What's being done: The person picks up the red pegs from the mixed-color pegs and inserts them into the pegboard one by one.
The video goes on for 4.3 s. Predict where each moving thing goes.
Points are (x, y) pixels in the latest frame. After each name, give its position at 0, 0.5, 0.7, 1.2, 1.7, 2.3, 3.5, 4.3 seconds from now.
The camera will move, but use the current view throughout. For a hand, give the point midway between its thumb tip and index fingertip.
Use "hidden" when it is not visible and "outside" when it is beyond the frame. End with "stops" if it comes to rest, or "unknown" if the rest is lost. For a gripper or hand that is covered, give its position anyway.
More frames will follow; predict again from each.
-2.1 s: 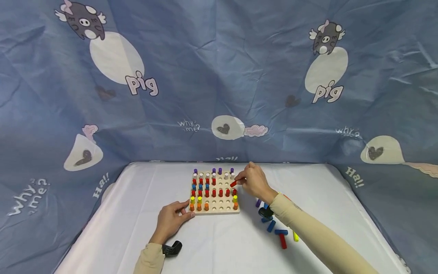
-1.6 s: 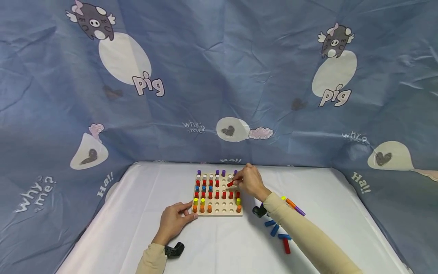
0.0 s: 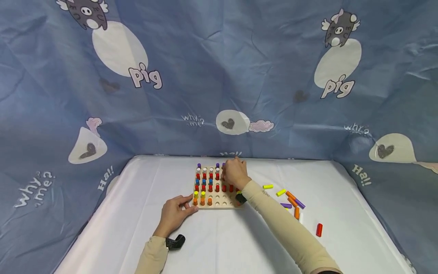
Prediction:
red peg: (286, 239) (286, 239) (286, 239) (286, 239) (286, 239) (287, 238) (289, 245) (289, 248)
right hand: (220, 174) (218, 176) (217, 175) (222, 170) (262, 196) (285, 235) (282, 243) (282, 239)

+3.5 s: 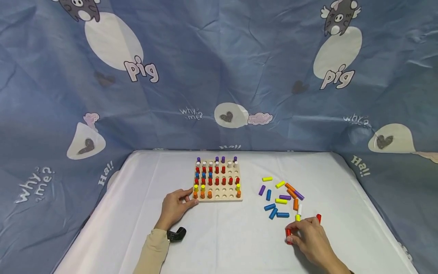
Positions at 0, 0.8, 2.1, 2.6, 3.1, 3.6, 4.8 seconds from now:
red peg: (288, 236) (288, 239) (252, 172) (239, 169) (233, 171) (231, 172) (229, 171)
right hand: (281, 235) (281, 230) (249, 170) (236, 166) (229, 166) (226, 168) (226, 169)

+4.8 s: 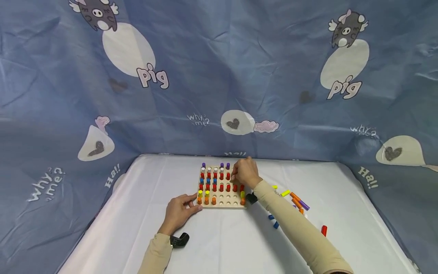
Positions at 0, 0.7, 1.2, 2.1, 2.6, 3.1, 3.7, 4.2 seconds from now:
red peg: (324, 231) (324, 231) (324, 231) (324, 231) (326, 232) (327, 225) (322, 223) (306, 197)
right hand: (231, 175) (228, 175) (232, 174) (315, 200) (321, 223) (316, 229) (315, 220) (300, 198)

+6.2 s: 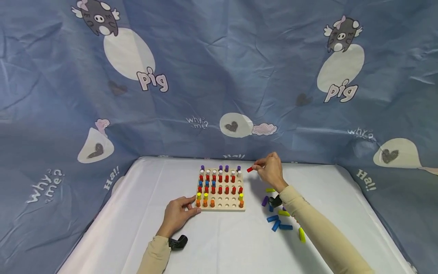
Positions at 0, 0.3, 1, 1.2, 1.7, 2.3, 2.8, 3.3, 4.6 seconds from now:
red peg: (251, 168) (248, 169) (243, 171) (244, 173) (242, 180) (240, 179) hidden hidden (240, 179)
right hand: (249, 165) (245, 166) (241, 167) (242, 169) (239, 175) (236, 176) (235, 175) (236, 175) (233, 180)

